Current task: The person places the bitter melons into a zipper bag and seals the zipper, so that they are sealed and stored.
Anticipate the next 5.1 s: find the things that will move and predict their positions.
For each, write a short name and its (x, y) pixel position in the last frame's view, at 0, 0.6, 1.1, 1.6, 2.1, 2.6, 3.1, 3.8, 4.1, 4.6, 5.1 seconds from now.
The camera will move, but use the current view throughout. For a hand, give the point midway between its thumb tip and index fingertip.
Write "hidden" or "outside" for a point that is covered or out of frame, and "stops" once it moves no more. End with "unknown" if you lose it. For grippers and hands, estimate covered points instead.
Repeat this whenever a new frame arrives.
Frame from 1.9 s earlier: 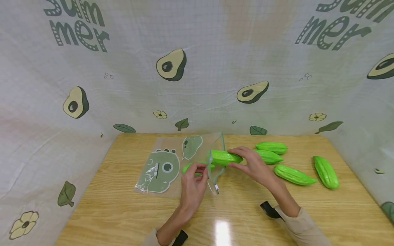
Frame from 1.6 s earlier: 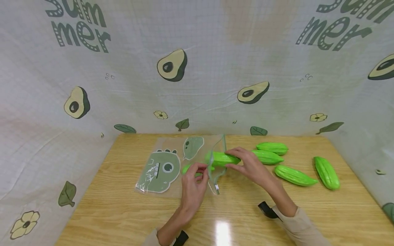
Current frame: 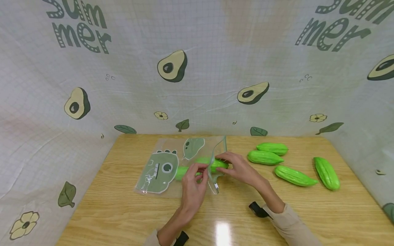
green bitter melon: (212, 165) (207, 165) (204, 165) (202, 166) (199, 167) stops
right hand: (217, 166) (212, 169) (210, 169) (208, 168) (206, 167) (211, 167) (218, 163) (232, 162) (238, 162) (249, 164) (262, 166)

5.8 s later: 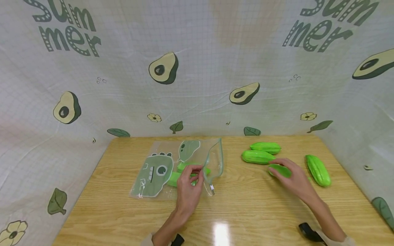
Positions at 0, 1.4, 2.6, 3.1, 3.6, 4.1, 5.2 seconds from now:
green bitter melon: (285, 173) (289, 174) (281, 172) (274, 168) (267, 166) (257, 164) (236, 160)
right hand: (273, 169) (296, 178) (290, 175) (282, 171) (275, 170) (265, 168) (243, 164)

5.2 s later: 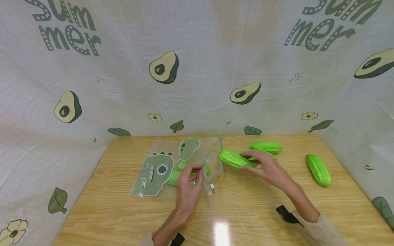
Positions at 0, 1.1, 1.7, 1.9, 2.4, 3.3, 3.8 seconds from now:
green bitter melon: (236, 160) (223, 161) (220, 162) (218, 163) (214, 165) (210, 165) (207, 167)
right hand: (243, 164) (228, 164) (224, 164) (222, 165) (218, 166) (212, 167) (211, 168)

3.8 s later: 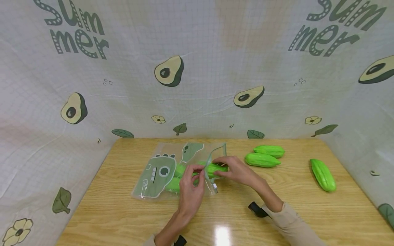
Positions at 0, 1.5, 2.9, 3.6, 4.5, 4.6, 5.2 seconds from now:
green bitter melon: (211, 169) (200, 171) (197, 172) stops
right hand: (214, 171) (208, 173) (212, 173) (222, 169) (237, 166) (239, 166) (250, 164)

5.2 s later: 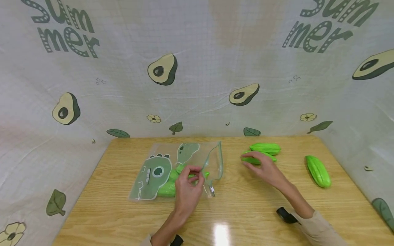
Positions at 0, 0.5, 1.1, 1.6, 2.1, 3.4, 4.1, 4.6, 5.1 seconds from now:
right hand: (246, 162) (256, 159) (263, 160) (268, 159) (268, 160) (267, 162) (268, 162) (266, 161) (263, 162)

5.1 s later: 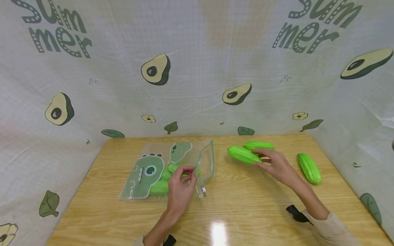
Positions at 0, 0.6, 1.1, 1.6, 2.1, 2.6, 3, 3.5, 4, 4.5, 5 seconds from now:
green bitter melon: (244, 155) (236, 157) (228, 159) (220, 160) (215, 161) (209, 161) (204, 163) (202, 164) (199, 164) (196, 165) (193, 165)
right hand: (256, 160) (247, 162) (238, 163) (231, 164) (224, 164) (218, 165) (213, 166) (210, 167) (207, 168) (203, 171) (201, 173)

